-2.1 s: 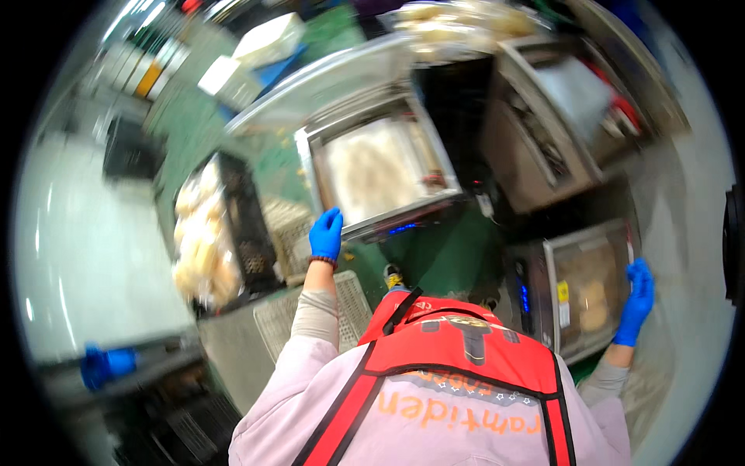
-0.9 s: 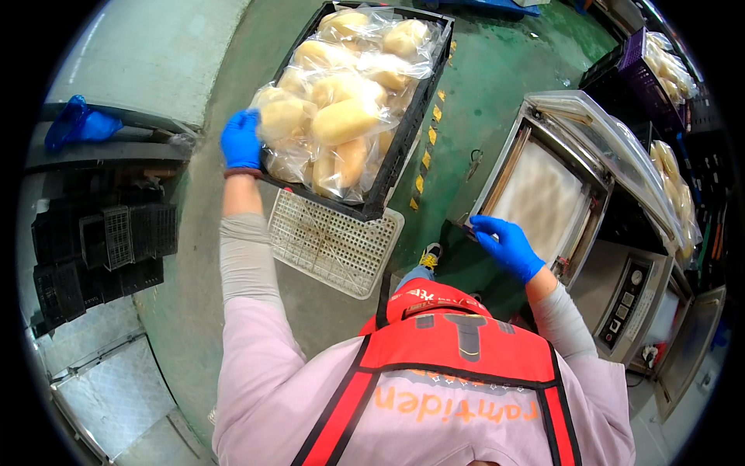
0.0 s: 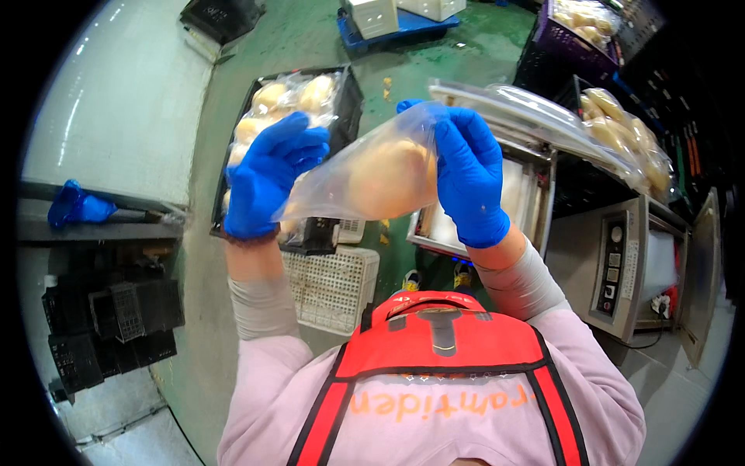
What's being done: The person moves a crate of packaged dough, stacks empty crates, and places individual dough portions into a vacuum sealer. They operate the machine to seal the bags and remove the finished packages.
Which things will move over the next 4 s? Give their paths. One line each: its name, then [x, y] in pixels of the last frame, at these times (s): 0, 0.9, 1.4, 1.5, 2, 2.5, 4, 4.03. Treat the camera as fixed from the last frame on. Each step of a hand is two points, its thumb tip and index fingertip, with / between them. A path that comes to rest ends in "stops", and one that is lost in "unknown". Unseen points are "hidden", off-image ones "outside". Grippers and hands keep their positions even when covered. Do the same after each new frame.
clear bag with two pale yellow portions: [387, 177] [524, 208] [483, 199] [484, 199] [482, 199] [481, 201] [477, 196] [477, 196]
left hand: [257, 163]/[301, 121] [488, 227]/[490, 220] [449, 210]/[454, 209] [449, 212]/[454, 210] [447, 216]/[453, 214] [447, 215]/[451, 215] [438, 211]/[445, 211] [438, 212]/[446, 211]
right hand: [440, 129]/[427, 115] [539, 184]/[533, 185] [473, 165]/[473, 165] [467, 157]/[467, 156] [450, 164]/[447, 165] [456, 170]/[446, 165] [452, 159]/[459, 165] [450, 160]/[458, 166]

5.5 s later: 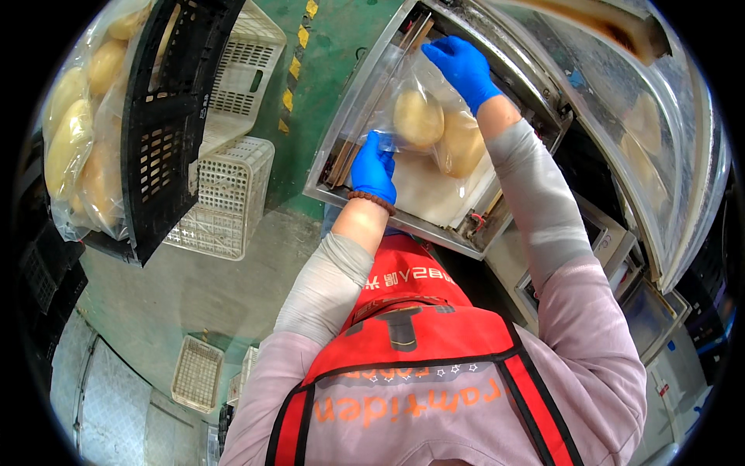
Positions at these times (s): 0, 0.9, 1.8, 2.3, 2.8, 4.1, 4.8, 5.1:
transparent vacuum sealer lid with red label: [623, 122] [623, 122] [479, 138] [444, 134] [444, 133] [435, 132] [444, 134] [447, 133]
left hand: [371, 134]/[381, 133] [260, 120]/[275, 111] [300, 131]/[282, 126] [288, 134]/[285, 150] [291, 141]/[286, 157] [281, 145]/[275, 158] [289, 143]/[280, 155] [289, 141]/[282, 157]
right hand: [426, 53]/[427, 49] [615, 263]/[611, 252] [533, 253]/[531, 244] [508, 240]/[487, 236] [503, 240]/[488, 242] [493, 242]/[480, 241] stops

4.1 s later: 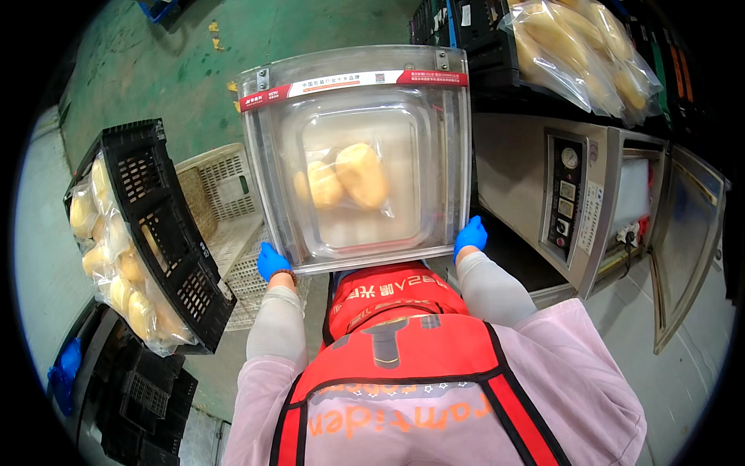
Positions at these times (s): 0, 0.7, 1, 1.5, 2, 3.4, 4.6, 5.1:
transparent vacuum sealer lid with red label: [359, 167] [365, 163] [367, 161] [366, 158] [366, 158] [353, 145] stops
black crate of bagged portions: [142, 242] [142, 242] [142, 242] [142, 242] [142, 242] [142, 242] [177, 262] [176, 257]
left hand: [264, 243]/[270, 249] [267, 240]/[271, 246] [266, 239]/[273, 247] [266, 239]/[272, 246] [266, 238]/[272, 246] [266, 250]/[250, 245] [160, 337]/[158, 336] [179, 347]/[173, 347]
right hand: [477, 218]/[469, 222] [478, 216]/[470, 221] [479, 216]/[471, 220] [478, 212]/[474, 218] [479, 214]/[472, 219] [483, 202]/[481, 197] [203, 201]/[197, 211] [223, 201]/[217, 212]

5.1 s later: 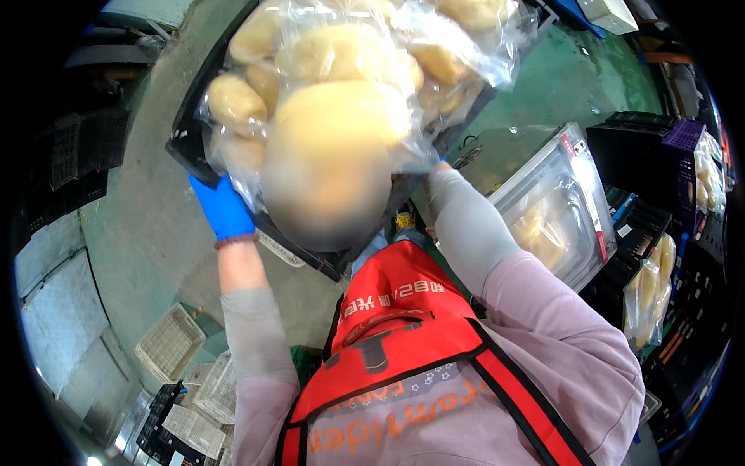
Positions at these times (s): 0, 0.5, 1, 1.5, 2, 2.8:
black crate of bagged portions: [349, 93] [357, 123] [375, 106] stops
clear bag with two pale yellow portions: [340, 134] [340, 134] [340, 134] [345, 160] [390, 222] [461, 394]
left hand: [224, 161]/[208, 149] [225, 205]/[207, 191] [214, 203]/[190, 186] [290, 79]/[296, 75] [362, 369]/[382, 357] [486, 457]/[485, 454]
right hand: [425, 126]/[411, 123] [432, 165]/[416, 160] [486, 205]/[482, 179] [383, 142]/[386, 122] [481, 459]/[511, 446] outside

